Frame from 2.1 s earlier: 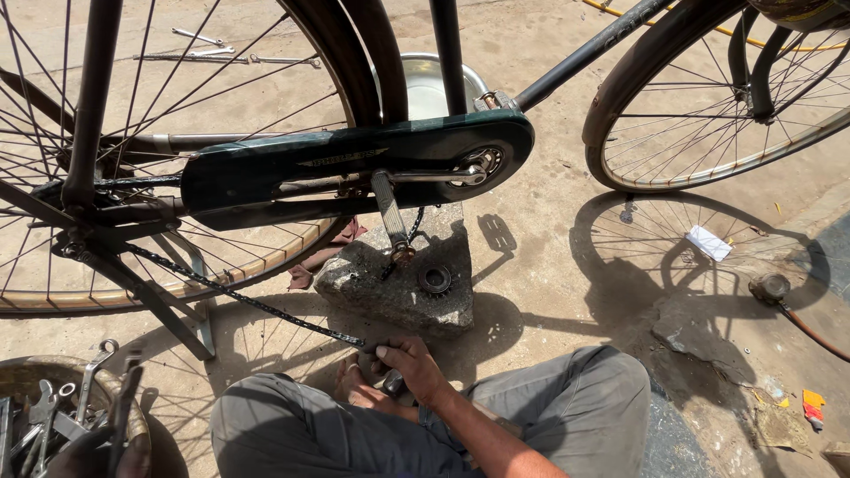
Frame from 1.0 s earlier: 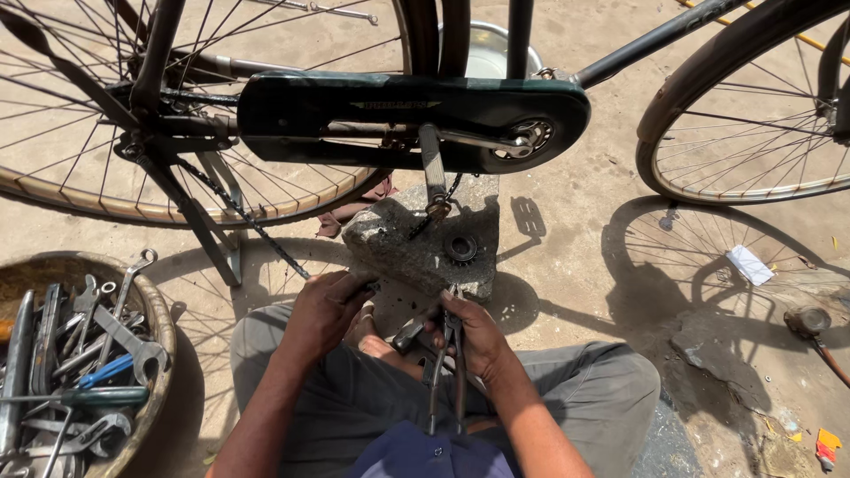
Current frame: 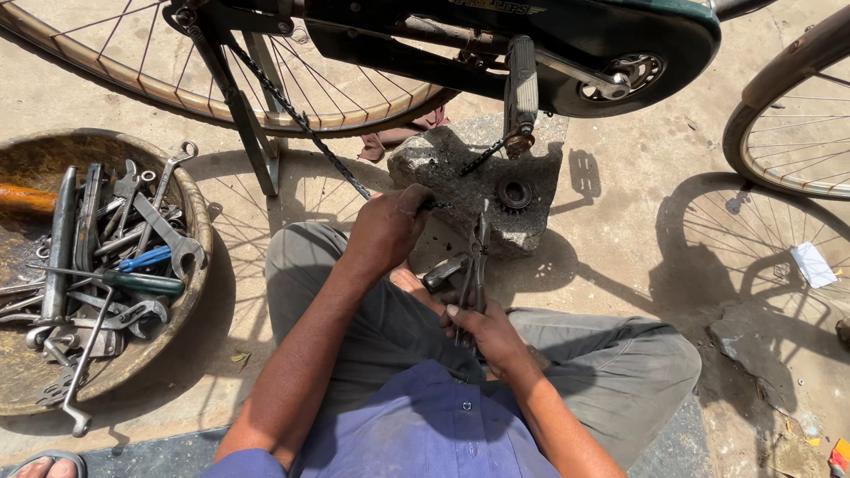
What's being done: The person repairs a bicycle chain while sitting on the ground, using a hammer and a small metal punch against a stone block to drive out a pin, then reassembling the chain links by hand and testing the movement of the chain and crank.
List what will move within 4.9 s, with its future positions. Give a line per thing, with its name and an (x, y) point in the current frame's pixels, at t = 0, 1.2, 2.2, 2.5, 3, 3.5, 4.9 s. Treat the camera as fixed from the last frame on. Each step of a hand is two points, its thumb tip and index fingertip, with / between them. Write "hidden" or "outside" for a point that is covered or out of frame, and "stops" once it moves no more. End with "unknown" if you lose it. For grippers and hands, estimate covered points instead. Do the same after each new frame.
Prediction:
metal pliers: (474, 272) (454, 261) (439, 289) (422, 262) stops
black bicycle chain: (343, 170) (347, 183) (324, 171) (319, 170) (334, 158) (343, 164) (325, 160)
left hand: (427, 212)/(427, 196) (431, 227)/(433, 208) (388, 197)/(391, 196) (394, 199)/(397, 186) (391, 195)/(387, 180) (407, 206)/(403, 198) (399, 200)/(404, 177)
right hand: (452, 310)/(444, 310) (445, 301)/(454, 285) (439, 319)/(460, 290) (443, 306)/(455, 282) (419, 244)/(426, 228) (415, 198)/(421, 196) (446, 162)/(445, 156)

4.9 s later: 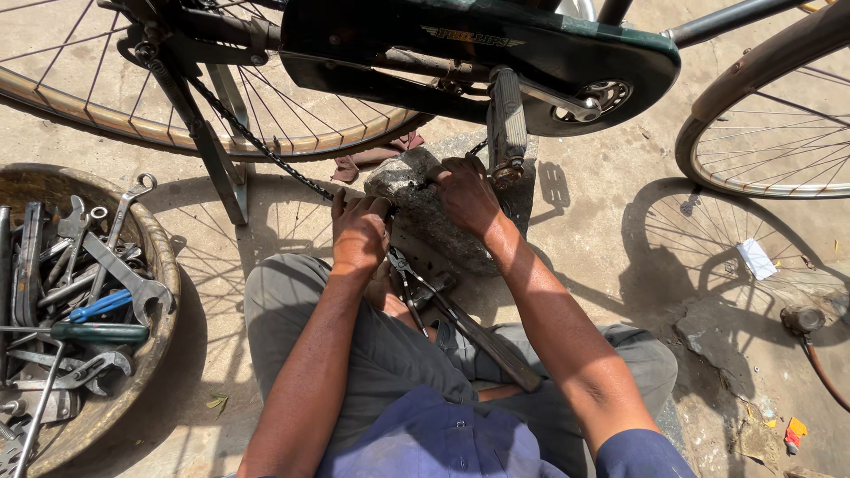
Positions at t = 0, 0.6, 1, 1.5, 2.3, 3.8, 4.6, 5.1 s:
black bicycle chain: (305, 182) (316, 161) (318, 166) (321, 173) (329, 183) (326, 175) (327, 190) (325, 191)
left hand: (385, 223)/(390, 200) (401, 184)/(405, 174) (407, 187)/(409, 170) (404, 185)/(408, 174) (414, 213)/(415, 196) (405, 212)/(415, 186) (413, 212)/(417, 202) (414, 217)/(417, 206)
right hand: (434, 184)/(433, 178) (431, 181)/(426, 167) (426, 178)/(424, 166) (423, 181)/(418, 171) (430, 205)/(429, 196) (426, 202)/(428, 198) (424, 211)/(426, 207) (426, 209)/(431, 200)

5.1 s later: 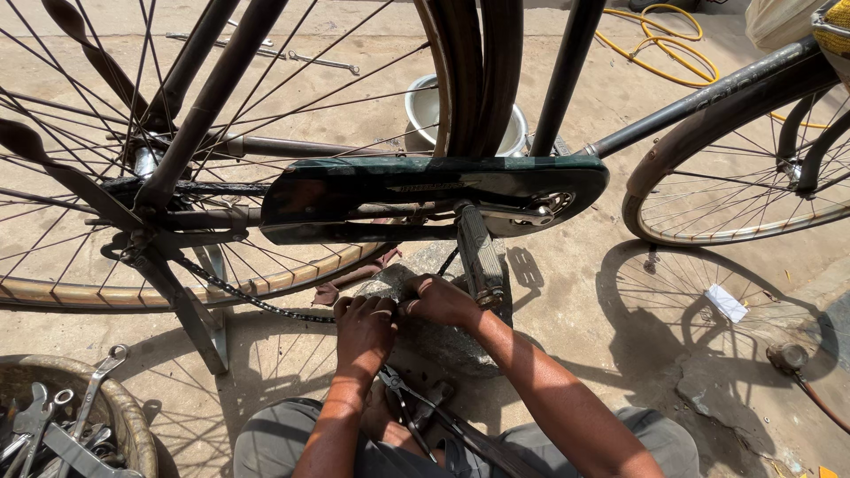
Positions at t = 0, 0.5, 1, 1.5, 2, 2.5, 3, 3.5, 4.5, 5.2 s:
black bicycle chain: (300, 316) (315, 315) (300, 301) (309, 299) (308, 296) (303, 292) (305, 304) (321, 300) stops
left hand: (393, 321)/(393, 310) (400, 323)/(403, 312) (394, 303)/(392, 291) (395, 298)/(398, 289) (395, 295)/(397, 283) (400, 297)/(395, 283) (402, 303)/(400, 291) (408, 308)/(402, 289) (415, 306)/(413, 297) (418, 306)/(416, 296)
right hand: (403, 309)/(406, 297) (410, 316)/(408, 309) (413, 294)/(404, 285) (415, 292)/(408, 285) (411, 287)/(406, 282) (411, 290)/(401, 278) (416, 298)/(401, 285) (424, 295)/(409, 287) (428, 295)/(419, 291) (426, 303)/(422, 299)

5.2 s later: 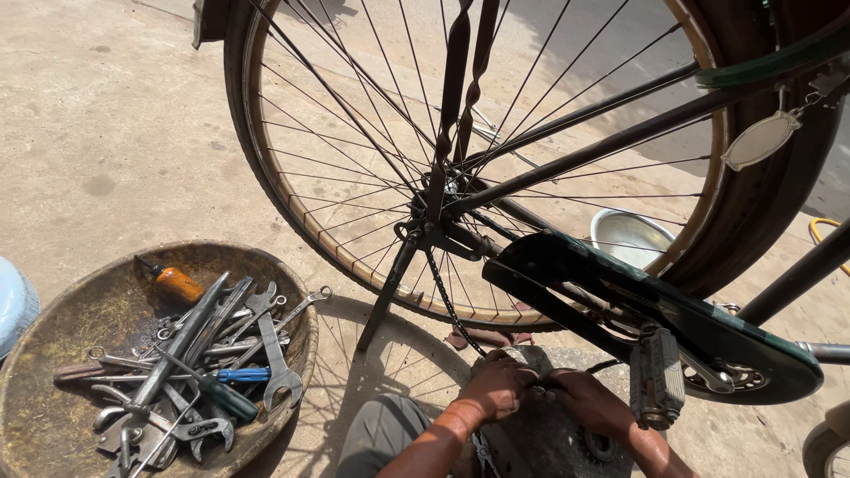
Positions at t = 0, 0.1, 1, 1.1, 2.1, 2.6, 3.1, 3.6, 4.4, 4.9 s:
metal pliers: (483, 454) (483, 454) (483, 454) (483, 454) (483, 454) (483, 454) (483, 454) (501, 456) (647, 468) outside
left hand: (539, 391)/(538, 382) (537, 391)/(538, 381) (538, 386)/(534, 383) (539, 386)/(534, 379) (527, 374)/(515, 372) (536, 373)/(521, 369) (511, 348)/(506, 345) (523, 376)/(531, 350) (521, 374)/(531, 355) (515, 373)/(501, 362)
right hand: (547, 393)/(542, 388) (547, 394)/(542, 389) (549, 391)/(549, 375) (551, 389)/(555, 369) outside/(503, 465) outside/(515, 467) (521, 459)/(532, 455) (504, 473)/(524, 470) outside outside

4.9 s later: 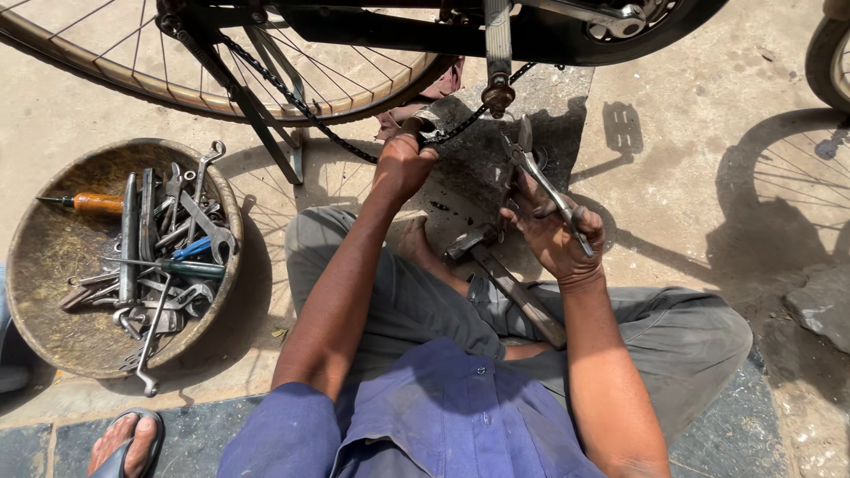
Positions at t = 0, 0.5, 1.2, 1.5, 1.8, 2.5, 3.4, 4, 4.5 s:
metal pliers: (537, 179) (460, 194) (443, 167) (442, 161) (439, 160) (438, 173) (453, 215) (449, 249) (467, 149)
black bicycle chain: (348, 146) (349, 134) (329, 130) (331, 132) (333, 132) (333, 135) (337, 142) stops
left hand: (427, 153)/(415, 150) (426, 148)/(419, 144) (410, 136)/(401, 111) (411, 137)/(402, 112) (411, 136)/(406, 115) (410, 137)/(408, 117) (420, 143)/(416, 132) (419, 140)/(415, 130) (407, 138)/(399, 111)
right hand: (575, 213)/(537, 209) (480, 223)/(462, 214) (463, 218)/(460, 203) (460, 216)/(459, 200) (453, 214)/(458, 201) (444, 221)/(445, 204) (452, 257)/(451, 249) (454, 262)/(457, 270) (481, 204)/(481, 184)

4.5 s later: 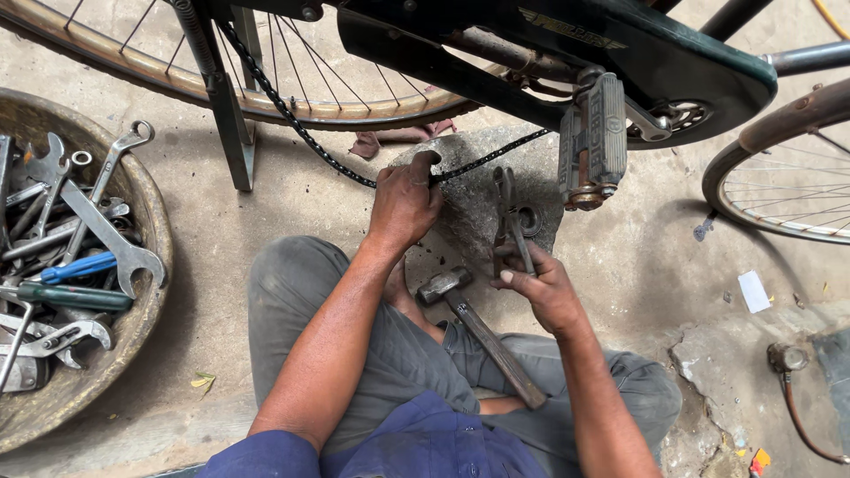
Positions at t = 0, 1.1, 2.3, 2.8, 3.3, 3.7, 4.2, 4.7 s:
metal pliers: (509, 223) (478, 177) (481, 180) (496, 303) (508, 322) stops
black bicycle chain: (343, 170) (350, 155) (349, 156) (353, 153) (363, 170) (359, 137) (366, 146) (356, 142)
left hand: (433, 187)/(433, 158) (428, 186)/(445, 149) (427, 184)/(441, 151) (435, 184)/(439, 174) (445, 182)/(444, 178) (440, 192)/(433, 185) (433, 178)/(429, 180) (440, 185)/(423, 175)
right hand: (502, 275)/(499, 252) (526, 180)/(531, 174) (536, 191)/(539, 186) (506, 329)/(517, 307) (478, 197)/(484, 164) (481, 209)/(483, 198) (483, 214)/(485, 204) (489, 243)/(493, 211)

